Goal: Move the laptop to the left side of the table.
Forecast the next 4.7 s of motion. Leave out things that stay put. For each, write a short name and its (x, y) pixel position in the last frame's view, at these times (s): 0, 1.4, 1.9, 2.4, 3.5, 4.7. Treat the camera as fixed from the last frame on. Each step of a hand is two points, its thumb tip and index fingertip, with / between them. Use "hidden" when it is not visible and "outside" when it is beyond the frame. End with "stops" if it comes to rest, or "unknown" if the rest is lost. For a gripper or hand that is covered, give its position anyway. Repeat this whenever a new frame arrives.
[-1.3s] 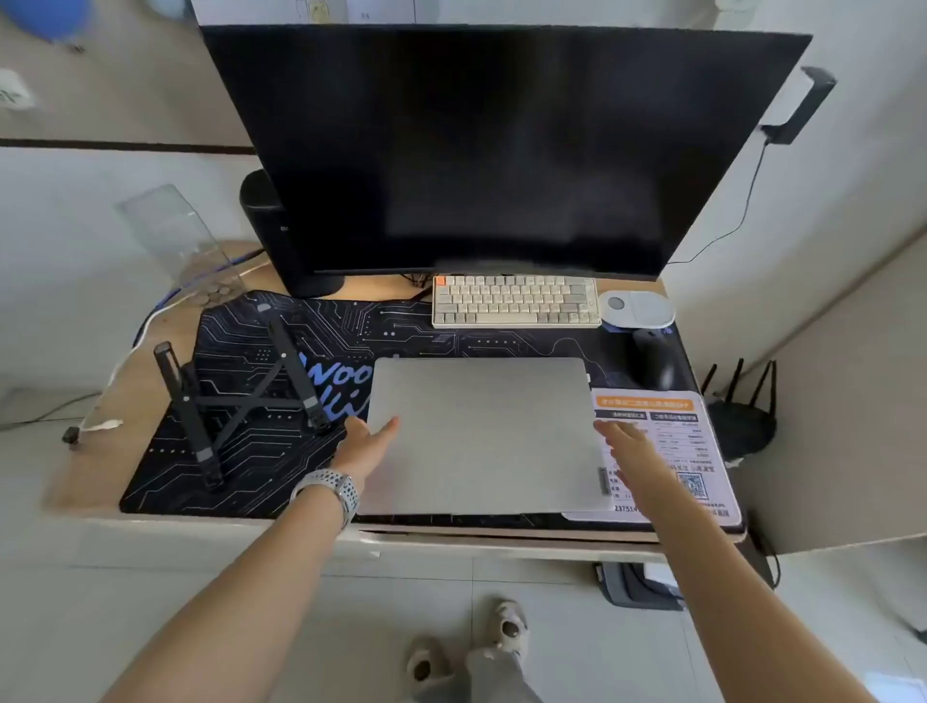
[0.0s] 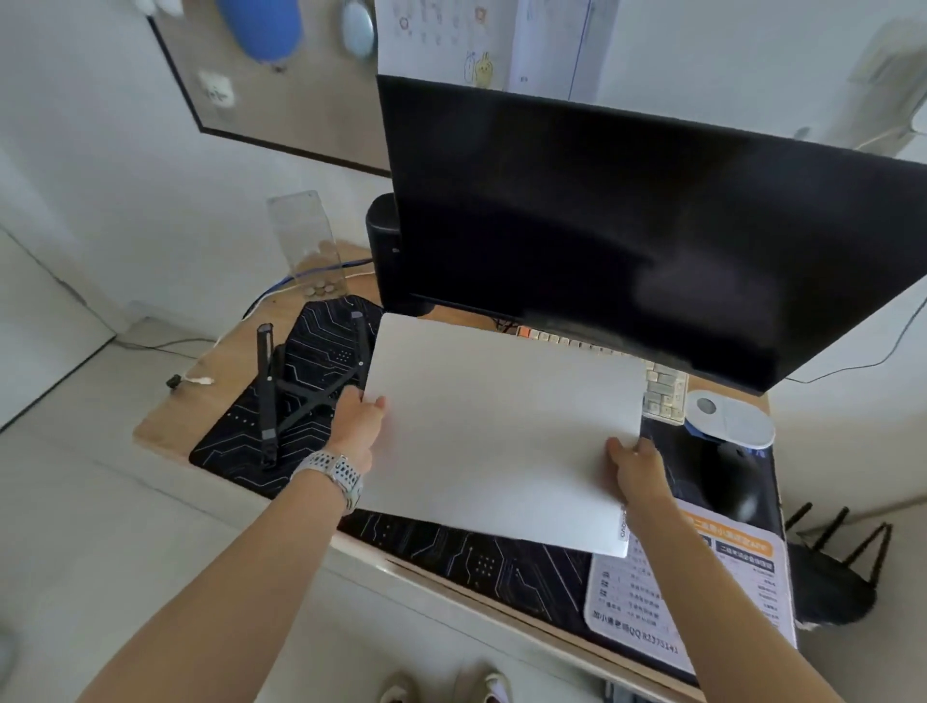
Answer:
silver laptop: (500, 432) (297, 346) (319, 365) (334, 378) (332, 386) (350, 398)
left hand: (377, 400)/(375, 401) (172, 363)/(168, 362) (200, 381)/(198, 383) (220, 390)/(211, 402) (210, 380)/(196, 391) (148, 347)/(154, 356)
right hand: (609, 440)/(613, 443) (391, 320)/(396, 329) (395, 344)/(399, 350) (401, 350)/(406, 355) (406, 363)/(417, 360) (211, 319)/(236, 291)

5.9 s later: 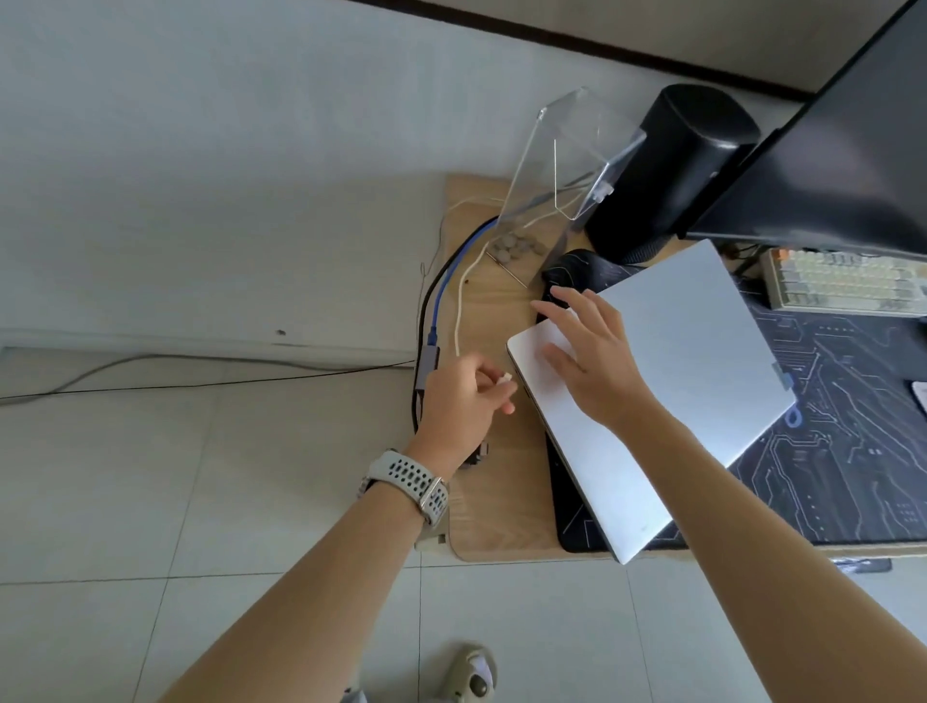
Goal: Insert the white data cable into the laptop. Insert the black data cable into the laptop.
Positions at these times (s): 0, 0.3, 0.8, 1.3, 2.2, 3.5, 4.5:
left hand: (509, 378)/(503, 387) (505, 369)/(499, 387) (504, 381)/(503, 384) (498, 377)/(502, 378) (507, 373)/(513, 384) (474, 465)/(458, 442) (436, 464)/(441, 456)

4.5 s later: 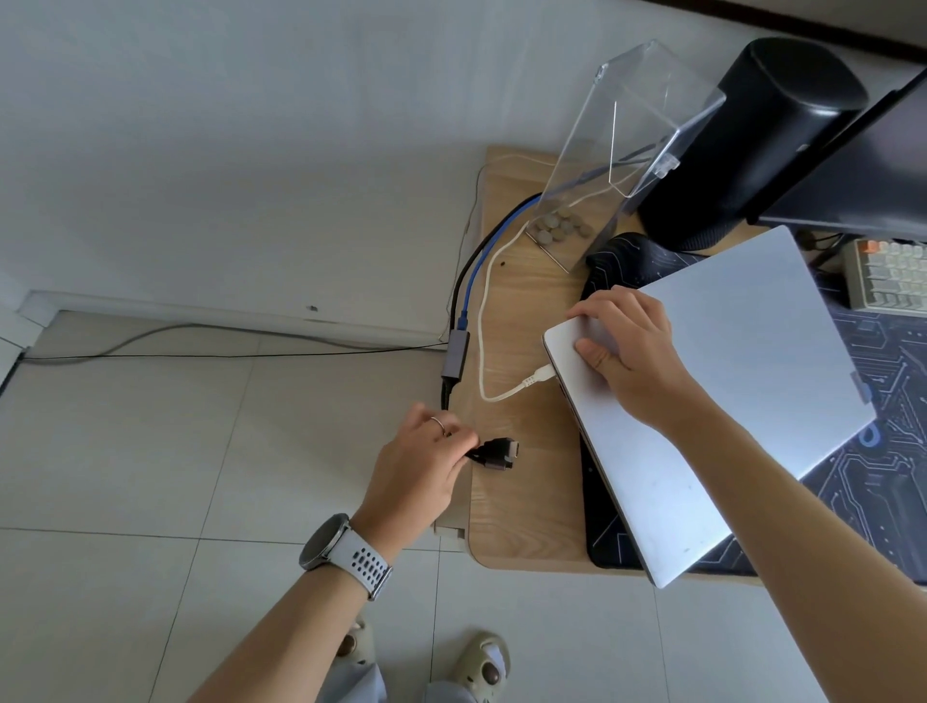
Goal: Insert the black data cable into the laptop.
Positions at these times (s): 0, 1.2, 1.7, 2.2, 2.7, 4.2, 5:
thick black HDMI cable: (494, 454) (521, 433) (536, 413) (541, 409) (531, 417) (542, 403) (542, 401)
left hand: (458, 460)/(464, 452) (509, 444)/(496, 443) (525, 421)/(510, 428) (514, 411)/(508, 430) (528, 414)/(516, 437) (537, 401)/(506, 426) (537, 397)/(509, 421)

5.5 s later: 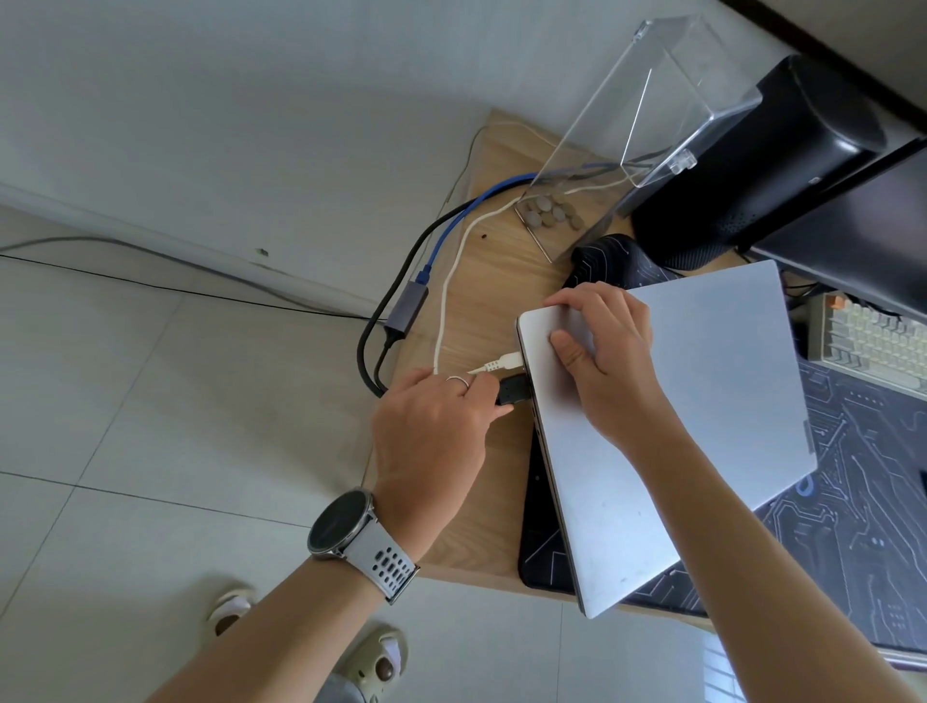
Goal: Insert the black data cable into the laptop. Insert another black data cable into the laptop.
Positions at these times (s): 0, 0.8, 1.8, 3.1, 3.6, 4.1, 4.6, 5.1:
gray network adapter with black and blue cable: (406, 309) (406, 309) (402, 278) (349, 213) (397, 258) (389, 358) stops
left hand: (505, 390)/(477, 404) (314, 382)/(331, 400) (426, 271)/(413, 251) (323, 240)/(326, 239) (392, 319)/(386, 322) (392, 427)/(384, 450) (487, 485)/(465, 496) (492, 445)/(481, 472)
right hand: (559, 330)/(549, 302) (557, 330)/(549, 303) (561, 322)/(548, 304) (472, 348)/(484, 288) (435, 451)/(437, 413) (448, 511)/(447, 508) (507, 478)/(497, 475) (554, 434)/(558, 369)

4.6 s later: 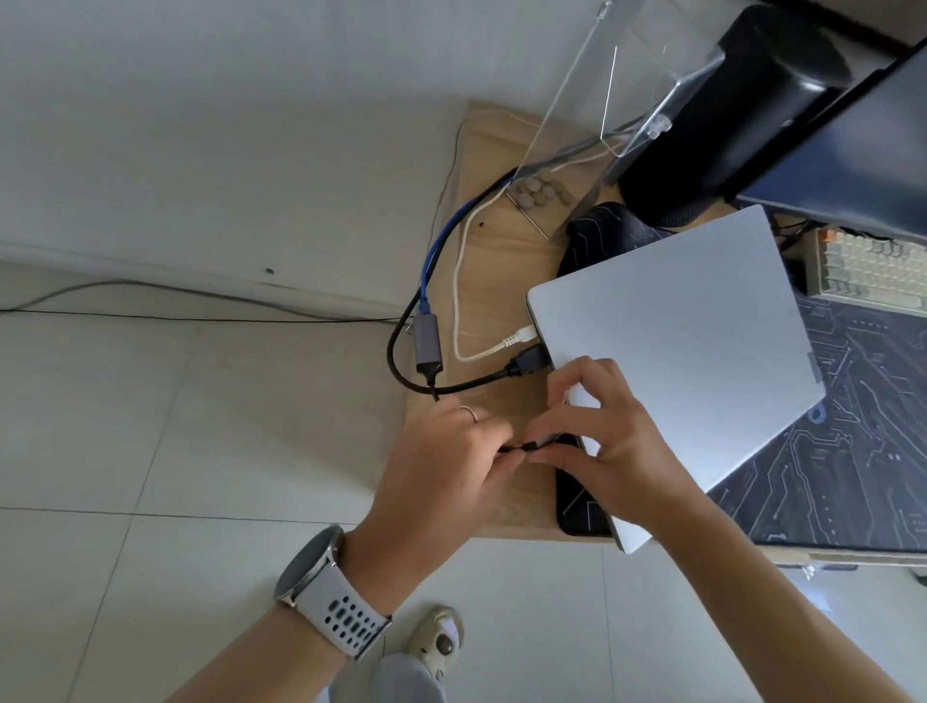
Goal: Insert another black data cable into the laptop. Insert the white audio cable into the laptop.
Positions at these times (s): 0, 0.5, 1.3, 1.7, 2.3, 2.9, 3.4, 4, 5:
left hand: (521, 445)/(502, 458) (519, 411)/(513, 437) (479, 412)/(498, 427) (476, 412)/(500, 421) (494, 403)/(511, 403) (497, 389)/(525, 385) (527, 373)/(525, 378) (456, 288)/(442, 297) (445, 153)/(443, 143)
right hand: (537, 439)/(528, 437) (573, 394)/(568, 335) (591, 361)/(589, 297) (590, 361)/(586, 300) (588, 358)/(583, 297) (576, 358)/(567, 278) (576, 359)/(566, 280) (579, 362)/(570, 275) (496, 187)/(487, 140)

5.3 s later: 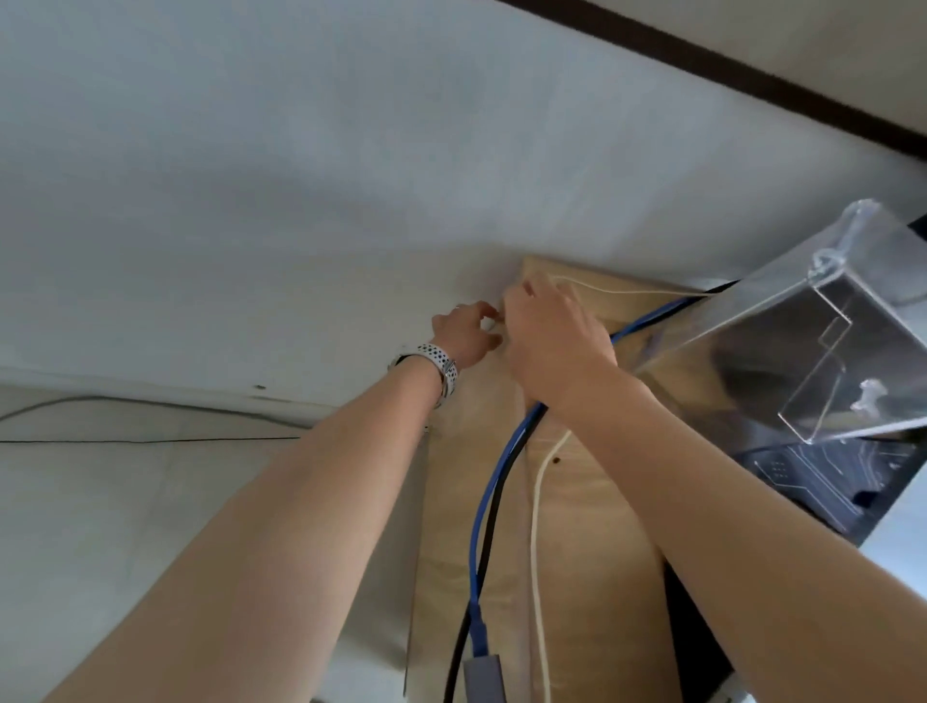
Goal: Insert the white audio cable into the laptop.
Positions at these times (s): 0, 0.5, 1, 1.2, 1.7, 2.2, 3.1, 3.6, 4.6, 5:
thin white audio cable: (495, 325) (432, 357) (426, 320) (421, 317) (382, 552) outside outside outside outside outside
left hand: (494, 330)/(494, 325) (424, 372)/(432, 380) (406, 334)/(407, 326) (404, 313)/(403, 305) (360, 624)/(390, 677) outside unknown
right hand: (531, 340)/(515, 309) (463, 352)/(441, 319) (328, 483)/(329, 441) (331, 453)/(301, 470) (460, 456)/(414, 498) outside outside outside outside outside

